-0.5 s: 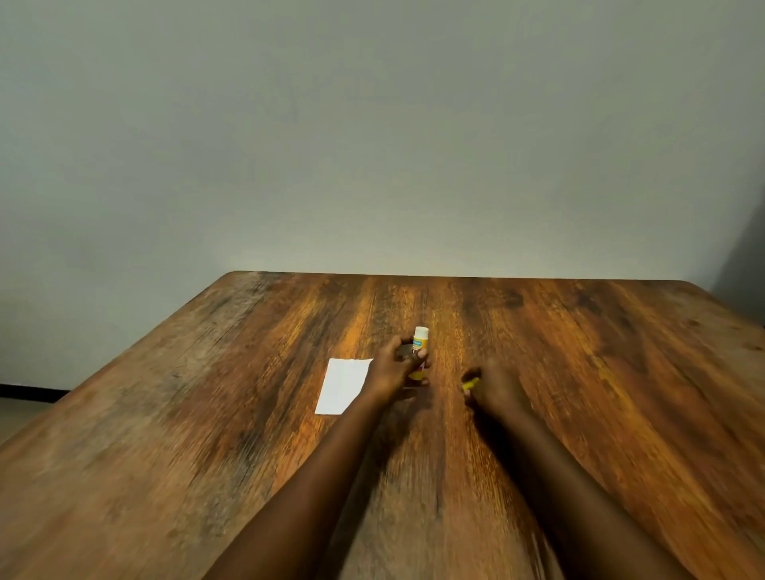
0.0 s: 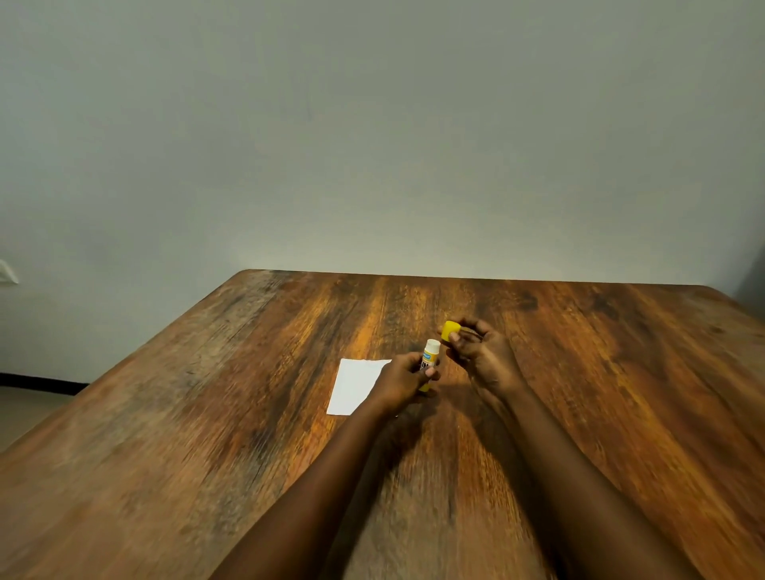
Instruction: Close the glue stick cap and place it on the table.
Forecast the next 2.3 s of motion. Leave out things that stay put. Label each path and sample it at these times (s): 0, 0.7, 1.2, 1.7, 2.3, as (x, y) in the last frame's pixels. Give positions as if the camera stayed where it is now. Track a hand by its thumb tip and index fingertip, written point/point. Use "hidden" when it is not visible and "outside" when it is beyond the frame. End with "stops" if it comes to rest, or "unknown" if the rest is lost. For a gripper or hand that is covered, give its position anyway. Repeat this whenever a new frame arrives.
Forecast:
glue stick: (428, 364) (426, 359) (426, 362) (426, 365) (453, 379)
yellow glue stick cap: (451, 330) (438, 338) (433, 343) (432, 345) (455, 362)
left hand: (429, 367)/(436, 360) (426, 357)/(432, 363) (427, 363)/(431, 368) (424, 367)/(438, 375) (400, 402)/(369, 379)
right hand: (450, 337)/(448, 321) (437, 342)/(445, 341) (431, 346)/(436, 346) (431, 357)/(438, 341) (453, 373)/(451, 348)

